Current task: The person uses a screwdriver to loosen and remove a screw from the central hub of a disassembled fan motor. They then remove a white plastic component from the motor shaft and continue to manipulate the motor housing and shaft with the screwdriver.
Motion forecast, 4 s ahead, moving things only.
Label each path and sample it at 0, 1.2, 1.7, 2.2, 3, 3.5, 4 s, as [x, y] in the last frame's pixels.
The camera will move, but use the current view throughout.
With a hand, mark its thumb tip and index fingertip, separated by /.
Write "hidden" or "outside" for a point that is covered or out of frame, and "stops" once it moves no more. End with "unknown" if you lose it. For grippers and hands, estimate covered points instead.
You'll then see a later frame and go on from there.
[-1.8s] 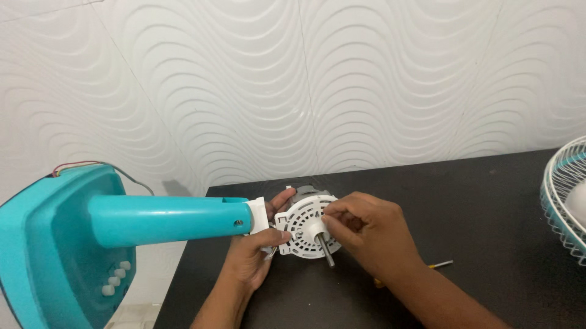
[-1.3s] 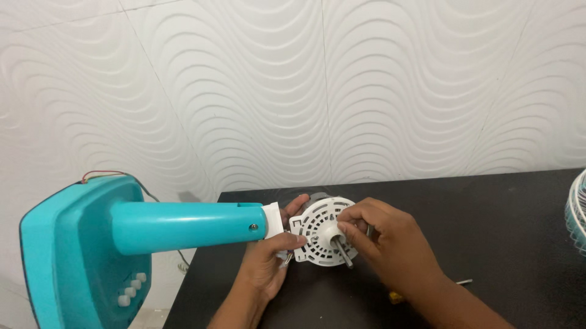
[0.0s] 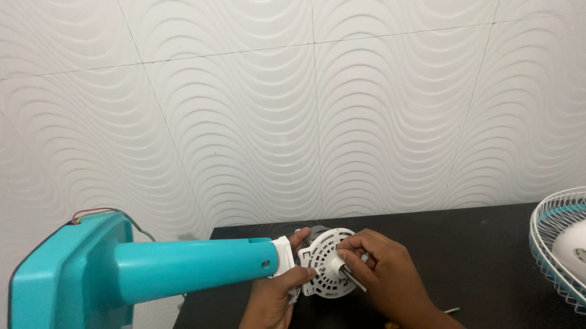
right hand: [341, 253]/[340, 248] [338, 254]/[340, 250] [337, 256]/[341, 251] [339, 256]/[342, 247] [339, 257]/[345, 250] [340, 252]/[353, 259] [349, 242]/[352, 246]

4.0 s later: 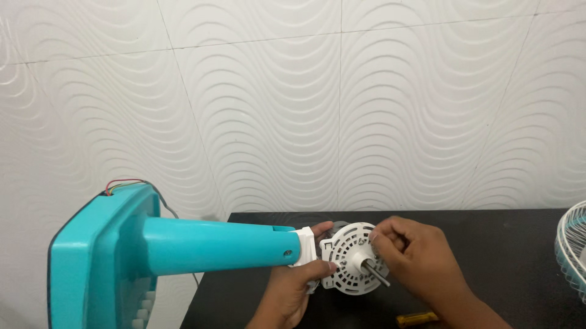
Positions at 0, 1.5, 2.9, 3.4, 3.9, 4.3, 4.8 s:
right hand: [369, 234]/[372, 238] [359, 256]/[351, 228] [357, 248]/[351, 227] [360, 250]/[353, 220] stops

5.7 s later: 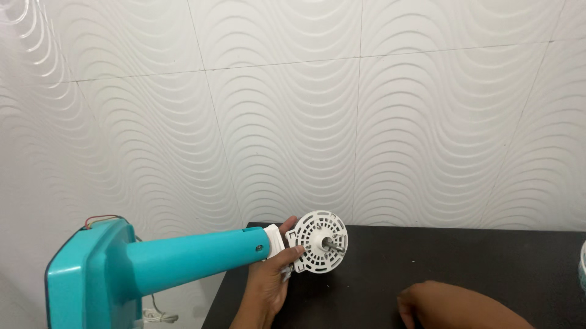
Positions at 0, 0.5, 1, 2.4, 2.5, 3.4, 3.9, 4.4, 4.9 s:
teal fan body with white motor housing: [188, 258] [189, 254] [189, 254] [197, 251] [197, 251] [198, 251] [196, 252] [195, 261] [199, 261]
yellow-handled screwdriver: [403, 287] [392, 262] [397, 270] [371, 257] [369, 258] [368, 260] [367, 260] [364, 255] [363, 260]
small metal screw: [319, 226] [327, 227] [330, 228] [339, 241] [336, 241] [338, 242] stops
left hand: [304, 249]/[296, 221] [309, 253]/[300, 219] [310, 254]/[300, 218] [316, 262]/[311, 221] [317, 261]/[310, 222] [319, 265]/[311, 223] stops
right hand: outside/[418, 324] [391, 245]/[406, 240] [392, 270]/[401, 259] [366, 255]/[372, 246] [364, 259]/[369, 249] [363, 257]/[368, 252] [361, 258]/[367, 250] [361, 259]/[371, 250] [355, 262]/[365, 259]

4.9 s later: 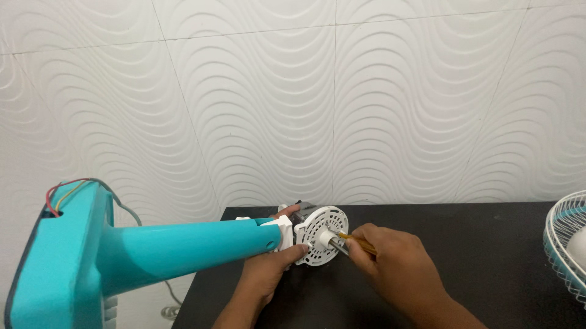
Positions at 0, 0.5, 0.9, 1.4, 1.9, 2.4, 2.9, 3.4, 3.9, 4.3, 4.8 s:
yellow-handled screwdriver: [353, 240] [358, 238] [358, 236] stops
right hand: [344, 243]/[352, 239] [348, 240]/[357, 236] [347, 239]/[354, 232] [347, 235]/[355, 225] [351, 234]/[359, 223] [353, 243]/[357, 228] [352, 234]/[356, 221] [350, 237]/[354, 226] [346, 233]/[352, 228] [349, 233]/[356, 225] [346, 234]/[351, 226]

